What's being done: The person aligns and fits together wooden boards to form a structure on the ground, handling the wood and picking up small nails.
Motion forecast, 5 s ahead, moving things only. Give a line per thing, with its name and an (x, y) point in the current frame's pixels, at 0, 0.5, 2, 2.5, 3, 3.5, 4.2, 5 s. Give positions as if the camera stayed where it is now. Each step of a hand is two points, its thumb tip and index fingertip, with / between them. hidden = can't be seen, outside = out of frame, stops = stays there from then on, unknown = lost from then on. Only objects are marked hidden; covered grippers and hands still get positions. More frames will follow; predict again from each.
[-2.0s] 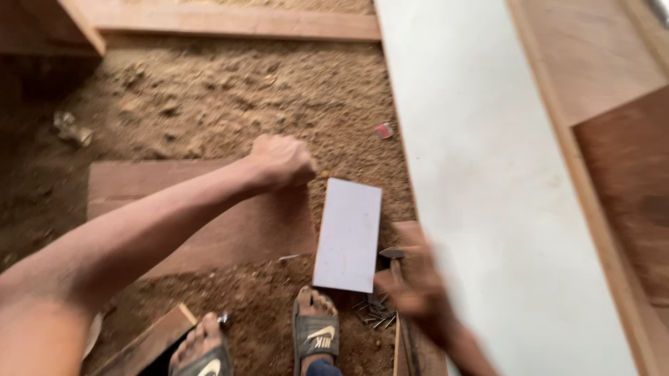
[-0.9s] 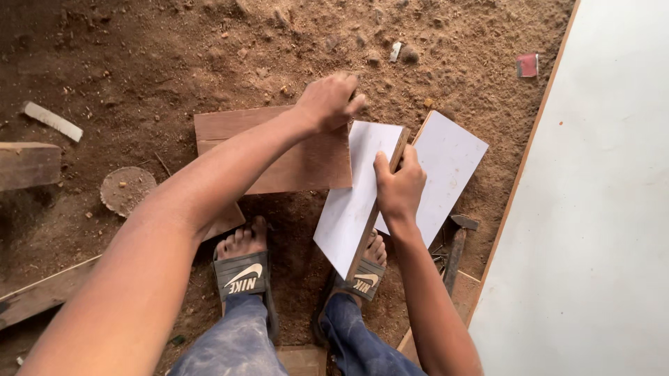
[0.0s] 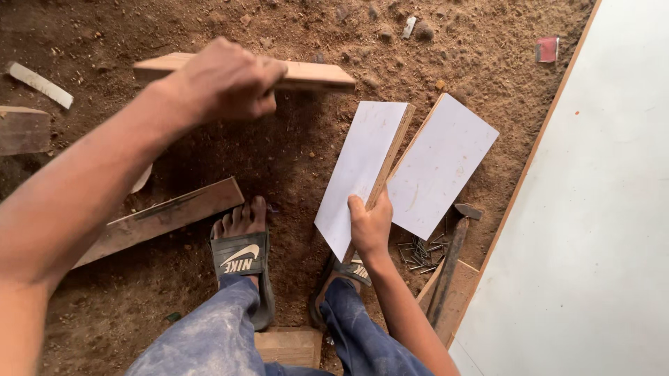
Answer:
large plywood board, reddish-brown with one white face: (245, 75) (245, 62) (260, 83) (256, 87) (255, 84) (254, 83) (254, 86) (252, 91)
small plywood board with one white face: (363, 175) (361, 177) (339, 174) stops
left hand: (257, 85)/(252, 83) (282, 68)/(267, 64) (287, 80)/(289, 87) (330, 93)/(350, 92) (330, 99)/(364, 87) (330, 103)/(362, 98) (330, 104)/(356, 105) (324, 102)/(360, 99)
right hand: (355, 195)/(362, 177) (352, 196)/(361, 179) (335, 202)/(345, 166) (342, 197)/(349, 166) stops

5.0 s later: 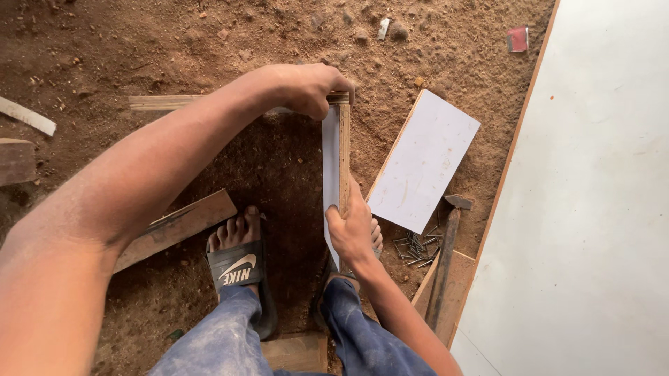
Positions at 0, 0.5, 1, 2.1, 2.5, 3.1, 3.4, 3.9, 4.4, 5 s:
large plywood board, reddish-brown with one white face: (239, 104) (236, 106) (236, 106) (240, 109) (239, 113) (246, 113) (241, 72) (242, 68) (237, 95) (243, 168)
small plywood board with one white face: (336, 180) (334, 184) (353, 183) (342, 187) (344, 192) (340, 190) (343, 193) (345, 190) stops
left hand: (313, 111)/(348, 105) (313, 115)/(340, 114) (313, 124)/(355, 105) (313, 119)/(322, 126) (311, 120)/(326, 127) (321, 112)/(324, 113) (310, 61)/(304, 30) (318, 72)/(302, 35) (267, 97)/(261, 95) (234, 197)/(233, 163)
right hand: (333, 206)/(344, 170) (329, 206)/(342, 171) (346, 211)/(357, 172) (338, 208)/(342, 179) (339, 213)/(344, 184) (339, 210)/(345, 183) (341, 212)/(346, 183) (344, 212)/(346, 182) (344, 207)/(346, 180) (344, 206)/(351, 183)

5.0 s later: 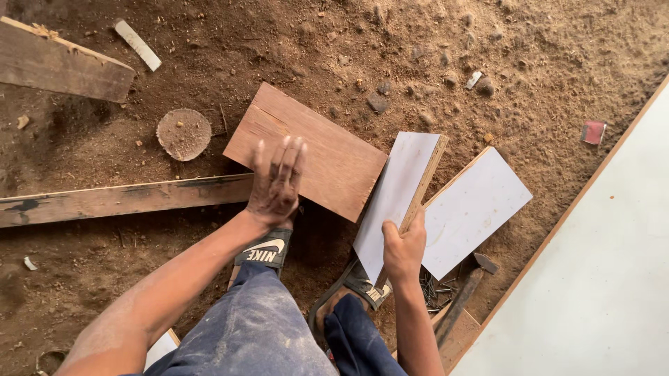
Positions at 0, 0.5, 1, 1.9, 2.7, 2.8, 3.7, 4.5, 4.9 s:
large plywood board, reddish-brown with one white face: (306, 151) (296, 142) (292, 135) (290, 118) (325, 82) (325, 77) (334, 85) stops
small plywood board with one white face: (398, 204) (360, 187) (359, 180) (374, 172) (398, 187) (396, 192) (388, 201) (393, 190) (400, 183)
left hand: (287, 175)/(301, 144) (289, 187)/(293, 145) (285, 180)/(291, 140) (308, 165)/(325, 149) (390, 90)/(395, 93) (395, 95)/(426, 85) (419, 119)/(428, 117) (398, 117)/(429, 117) (398, 109)/(426, 103)
right hand: (389, 221)/(402, 202) (311, 216)/(352, 185) (304, 236)/(330, 203) (309, 202)/(376, 173) (395, 193)/(409, 173) (390, 199)/(410, 171) (383, 216)/(404, 179) (387, 202)/(409, 168) (398, 198)/(417, 161)

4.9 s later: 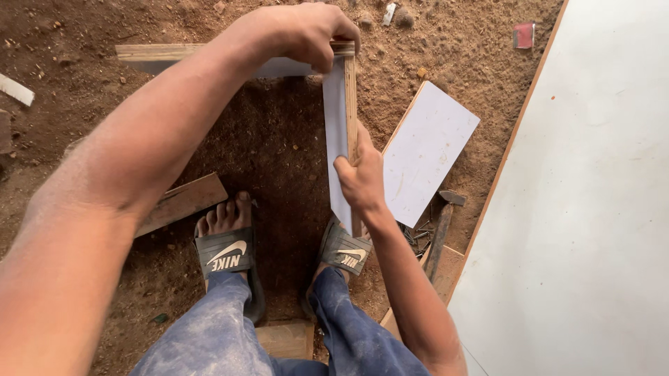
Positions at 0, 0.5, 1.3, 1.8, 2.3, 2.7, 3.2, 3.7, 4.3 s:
small plywood board with one white face: (342, 144) (340, 147) (341, 146) (342, 146) (342, 143) (344, 141) (341, 143) (341, 147) (321, 120)
left hand: (315, 67)/(344, 54) (316, 72)/(346, 58) (327, 73)/(345, 61) (361, 64)/(351, 56) (358, 60)/(352, 54) (358, 45)/(355, 38) (360, 50)/(354, 44) (357, 54)/(352, 47) (499, 114)/(479, 109)
right hand: (344, 160)/(352, 116) (345, 154)/(353, 113) (345, 155)/(353, 113) (344, 154)/(354, 114) (341, 146)/(352, 115) (343, 145)/(352, 115) (341, 148)/(351, 116) (341, 152)/(350, 120) (311, 149)/(327, 111)

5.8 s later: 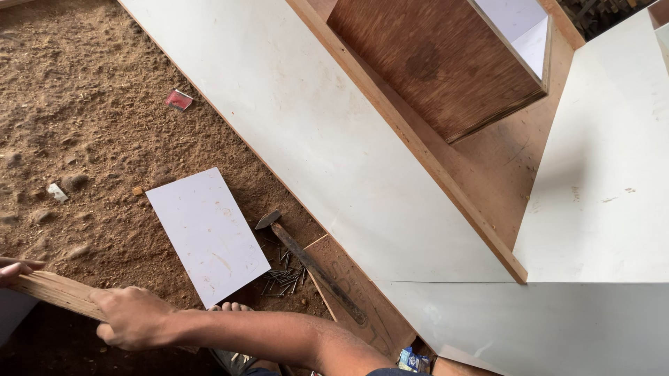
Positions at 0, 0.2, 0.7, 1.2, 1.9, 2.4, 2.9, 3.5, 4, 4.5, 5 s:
large plywood board, reddish-brown with one white face: (13, 306) (17, 310) outside outside outside outside outside outside outside outside outside
small plywood board with one white face: (89, 303) (93, 306) (97, 324) (95, 330) (86, 298) hidden hidden hidden hidden hidden hidden
left hand: (74, 269)/(71, 266) (65, 267)/(61, 263) (0, 317)/(8, 279) outside (15, 292)/outside (75, 371)/(42, 326) (80, 366)/(37, 325) outside/(35, 317) outside outside outside
right hand: (108, 328)/(95, 294) (111, 331)/(97, 295) (92, 339)/(70, 319) (83, 339)/(75, 320) (67, 316)/(71, 302) (102, 374)/(67, 344) (80, 369)/(64, 357) (85, 360)/(73, 352) (81, 353)/(72, 343) outside outside

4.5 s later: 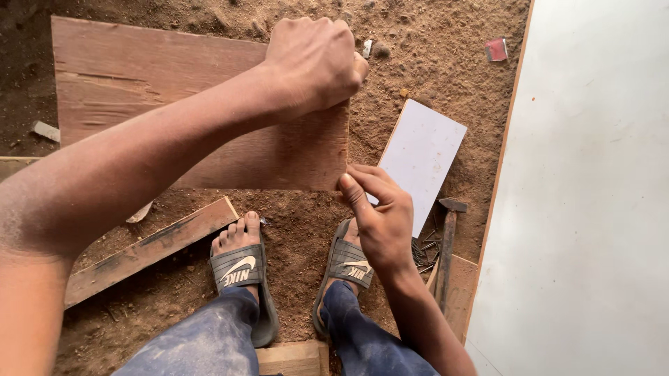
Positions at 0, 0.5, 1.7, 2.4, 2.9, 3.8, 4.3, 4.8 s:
large plywood board, reddish-brown with one white face: (204, 111) (214, 115) (197, 119) (189, 122) (195, 127) (190, 123) (187, 127) (193, 134)
left hand: (348, 55)/(327, 79) (340, 56)/(320, 77) (332, 51)/(313, 62) (322, 61)/(311, 72) (325, 65)/(312, 74) (310, 67)/(302, 79) (313, 60)/(302, 72) (318, 63)/(309, 75)
right hand: (345, 179)/(337, 167) (338, 180)/(333, 166) (308, 166)/(312, 178) (310, 179)/(310, 187) (308, 184)/(313, 181) (332, 172)/(327, 141) (323, 179)/(323, 143) (331, 168)/(331, 160)

